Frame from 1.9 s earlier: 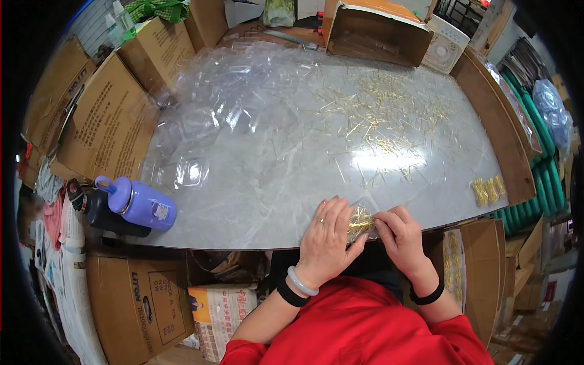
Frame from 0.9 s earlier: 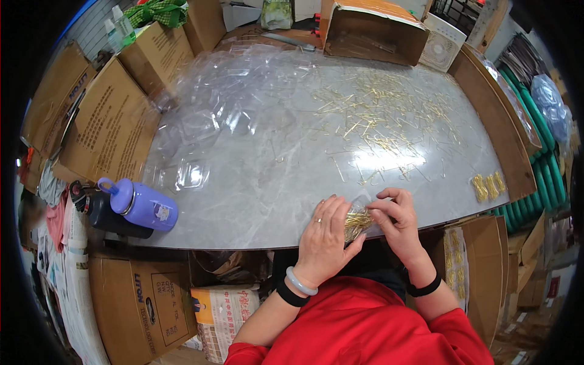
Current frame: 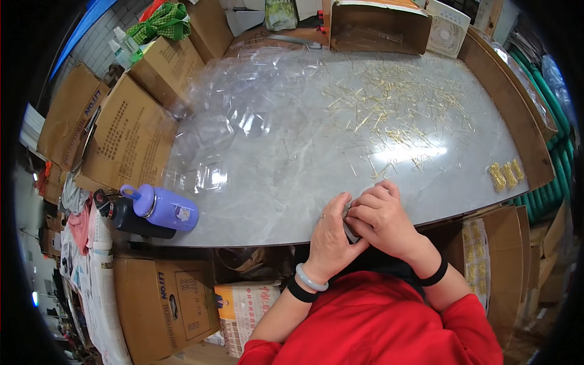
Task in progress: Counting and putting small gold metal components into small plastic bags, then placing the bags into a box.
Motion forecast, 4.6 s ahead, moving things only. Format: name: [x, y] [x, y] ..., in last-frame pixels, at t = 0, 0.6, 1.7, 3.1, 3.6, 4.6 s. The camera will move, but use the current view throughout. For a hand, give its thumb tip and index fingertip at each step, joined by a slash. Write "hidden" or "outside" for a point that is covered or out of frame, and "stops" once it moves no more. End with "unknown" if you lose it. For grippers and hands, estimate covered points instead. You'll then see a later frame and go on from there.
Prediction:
small clear plastic tray of gold pins: [353, 220] [363, 216] [333, 202] [311, 184] stops
bunch of gold metal pins: hidden hidden [421, 143] [400, 167] [380, 191] [378, 198]
left hand: [367, 233]/[346, 194] [349, 221]/[353, 196] [321, 221]/[321, 194] [364, 225]/[368, 205] [360, 223]/[353, 187] [374, 221]/[370, 185]
right hand: [354, 219]/[354, 212] [365, 223]/[364, 196] [414, 160]/[428, 130] [397, 189]/[399, 174] [399, 207]/[401, 185] [393, 215]/[387, 195]

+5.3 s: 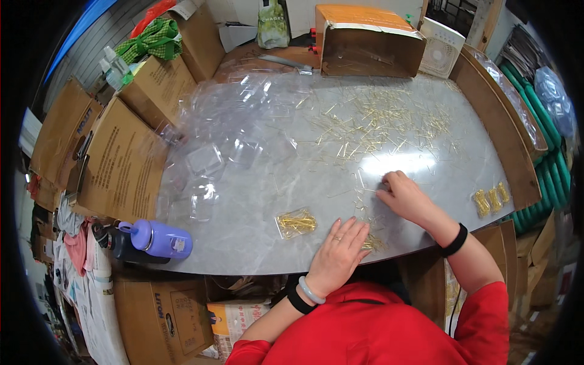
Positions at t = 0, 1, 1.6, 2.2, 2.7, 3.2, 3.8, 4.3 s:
bunch of gold metal pins: [369, 240] [367, 235] [358, 232] [348, 246] [354, 235] [348, 243] [360, 233] [379, 231]
left hand: [365, 252]/[366, 224] [362, 250]/[360, 215] [351, 246]/[342, 221] [331, 265]/[328, 252] [343, 248]/[341, 234] [340, 252]/[336, 225] [355, 255]/[351, 224] [371, 253]/[372, 218]
right hand: [379, 194]/[384, 183] [380, 239]/[376, 214] [365, 254]/[366, 218] [361, 259]/[353, 233] [359, 253]/[357, 225] [363, 255]/[354, 234] [363, 253]/[361, 218] [383, 250]/[393, 213]

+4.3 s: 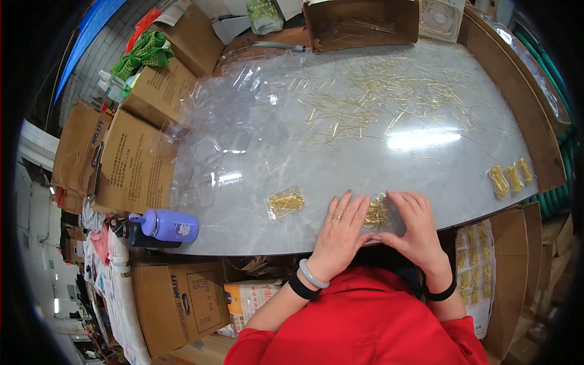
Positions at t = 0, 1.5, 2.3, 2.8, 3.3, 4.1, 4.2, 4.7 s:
bunch of gold metal pins: [376, 212] [374, 218] [375, 218] [376, 213] [374, 218] [361, 216] [360, 216] [353, 215]
left hand: [370, 236]/[367, 197] [362, 231]/[366, 204] [356, 231]/[365, 202] [364, 233]/[367, 202] [360, 231]/[367, 202] [360, 230]/[360, 196] [360, 230]/[358, 196] [350, 239]/[340, 229]
right hand: [381, 232]/[389, 192] [381, 227]/[379, 204] [370, 233]/[376, 203] [392, 218]/[391, 199] [382, 229]/[378, 200] [375, 228]/[366, 206] stops

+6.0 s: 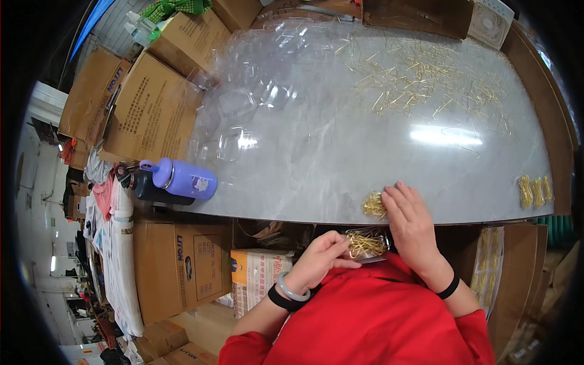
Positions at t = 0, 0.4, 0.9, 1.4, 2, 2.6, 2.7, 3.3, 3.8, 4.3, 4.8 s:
small clear plastic tray of gold pins: [367, 245] [366, 251] [383, 190] [402, 189] [403, 188] [407, 192] [407, 193] [404, 195] [402, 191] stops
bunch of gold metal pins: [375, 204] [362, 252] hidden hidden hidden hidden hidden hidden hidden hidden hidden
left hand: [344, 240]/[346, 246] [349, 251]/[355, 254] [361, 186]/[362, 180] [389, 203]/[382, 166] [395, 209]/[386, 169] [396, 203]/[397, 172] [395, 203]/[397, 172] [393, 207]/[394, 178] [389, 198]/[390, 176] [393, 204]/[393, 178] unknown
right hand: [396, 217]/[387, 195] [378, 260]/[370, 244] [392, 202]/[392, 180] [414, 211]/[433, 169] [413, 199]/[417, 187] [428, 185]/[431, 180] [434, 187]/[436, 181] [402, 204]/[418, 171] [420, 194]/[425, 176] [417, 183]/[420, 165] [420, 190]/[424, 181]

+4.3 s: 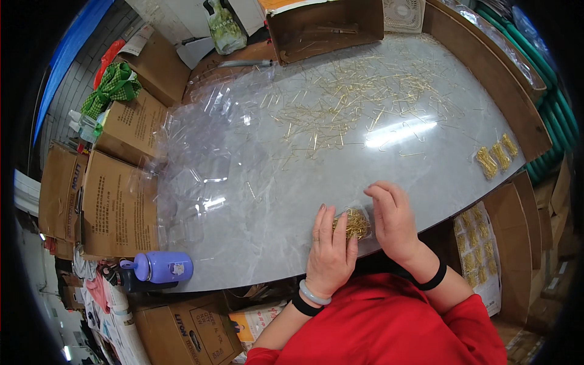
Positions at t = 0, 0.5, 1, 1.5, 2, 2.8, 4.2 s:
right hand: [369, 209]/[366, 193] [374, 214]/[376, 205] [364, 209]/[365, 203] [369, 223]/[363, 211] [373, 208]/[368, 196] [385, 229]/[389, 232] [356, 254]/[353, 207]

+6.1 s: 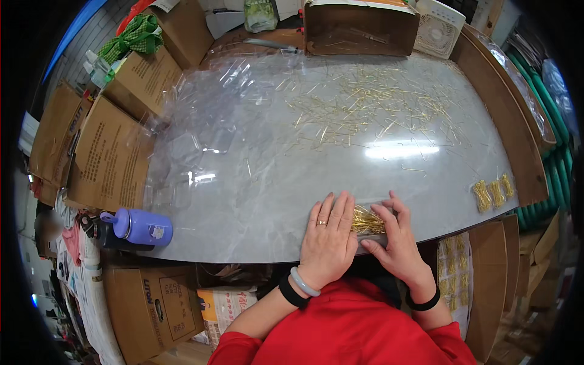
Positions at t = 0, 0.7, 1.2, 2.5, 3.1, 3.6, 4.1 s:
small clear plastic tray of gold pins: [366, 220] [360, 222] [366, 220] [375, 220] [379, 220] [374, 226] [366, 227]
left hand: [354, 234]/[349, 198] [353, 231]/[351, 200] [351, 234]/[350, 202] [369, 243]/[365, 209] [375, 237]/[369, 200] [371, 238]/[367, 204] [362, 254]/[352, 197]
right hand: [364, 241]/[374, 206] [362, 234]/[363, 209] [357, 234]/[370, 202] [367, 244]/[384, 202] [386, 235]/[399, 199] [380, 234]/[383, 207] [372, 232]/[373, 206]

